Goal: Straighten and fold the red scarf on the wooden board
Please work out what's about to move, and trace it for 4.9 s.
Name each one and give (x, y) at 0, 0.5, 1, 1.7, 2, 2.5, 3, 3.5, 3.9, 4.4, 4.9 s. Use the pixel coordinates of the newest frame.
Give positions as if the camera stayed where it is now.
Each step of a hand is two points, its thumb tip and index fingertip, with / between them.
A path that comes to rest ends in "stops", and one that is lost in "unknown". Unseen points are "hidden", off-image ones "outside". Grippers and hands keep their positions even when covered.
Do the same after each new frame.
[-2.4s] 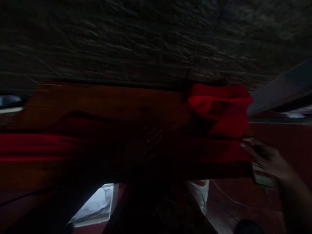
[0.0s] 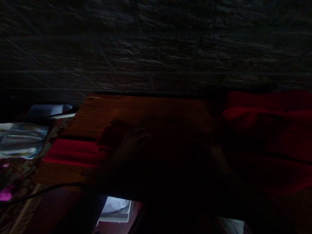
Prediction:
long red fringed scarf: (158, 155) (159, 155) (156, 155) (151, 151) (149, 149) (143, 151) (136, 149) (129, 153) (129, 153) (126, 154) (129, 152)
left hand: (150, 137)/(152, 137) (149, 136)/(152, 137) (139, 137)/(142, 135) (123, 133)/(126, 130) (107, 131)/(109, 125) (103, 129)/(109, 128) (101, 133)/(107, 125) (97, 147)/(102, 134) (90, 143)/(97, 132) (87, 144)/(93, 146) (76, 141)/(78, 135)
right hand: (192, 145)/(188, 145) (193, 142)/(189, 142) (165, 140)/(163, 137) (161, 140)/(162, 133) (159, 140)/(161, 132) (145, 139)/(147, 135) (130, 133)/(134, 135) (127, 135)/(133, 135) (126, 136)/(134, 136) (129, 132)/(137, 139) (128, 134)/(136, 139)

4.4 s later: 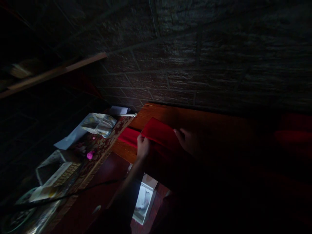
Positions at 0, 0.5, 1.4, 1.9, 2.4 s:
left hand: (151, 131)/(152, 134) (145, 128)/(145, 125) (106, 121)/(103, 114) (123, 121)/(126, 123) (149, 134)/(151, 130)
right hand: (175, 131)/(178, 138) (175, 132)/(177, 137) (179, 134)/(183, 139) (193, 145)/(194, 140) (183, 143)/(184, 140)

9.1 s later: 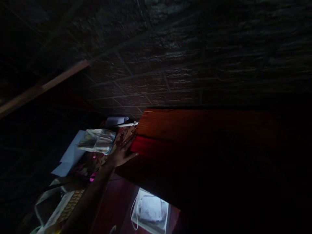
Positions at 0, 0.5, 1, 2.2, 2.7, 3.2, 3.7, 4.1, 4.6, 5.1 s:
long red fringed scarf: (180, 155) (182, 153) (188, 155) (250, 177) (258, 177) (271, 181) (279, 185) (290, 183) (275, 177) (273, 177)
left hand: (137, 152)/(135, 135) (128, 151)/(138, 143) unknown

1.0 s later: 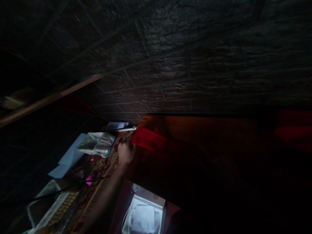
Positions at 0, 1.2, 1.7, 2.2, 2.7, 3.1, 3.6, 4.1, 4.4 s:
long red fringed scarf: (175, 151) (222, 168) (230, 169) (239, 171) (245, 174) (251, 171) (245, 170) (245, 171) (243, 174)
right hand: (194, 155)/(194, 146) (281, 188)/(272, 166) (260, 173)/(256, 169) (263, 169)/(258, 168) (259, 168)/(256, 166) (297, 171)/(284, 162) outside outside outside

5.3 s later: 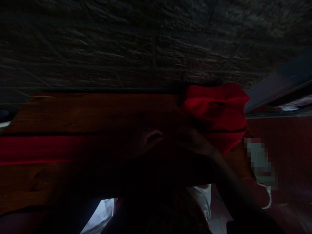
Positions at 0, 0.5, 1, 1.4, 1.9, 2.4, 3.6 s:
left hand: (162, 138)/(164, 136) (161, 138)/(163, 138) (157, 146)/(160, 147) (151, 138)/(155, 136) (149, 135)/(152, 136) (151, 140)/(153, 142) (149, 143)/(149, 144)
right hand: (173, 143)/(173, 140) (174, 139)/(174, 139) (170, 146)/(171, 146) (164, 140)/(165, 140) (167, 146)/(160, 139) (168, 148)/(165, 149) (174, 146)/(172, 150)

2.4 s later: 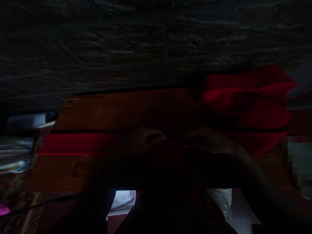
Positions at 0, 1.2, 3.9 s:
long red fringed scarf: (166, 147) (167, 149) (138, 152)
left hand: (165, 138)/(167, 139) (164, 141)/(163, 142) (112, 142)/(115, 139)
right hand: (184, 147)/(180, 148) (190, 145)/(187, 149) (144, 142)/(144, 142)

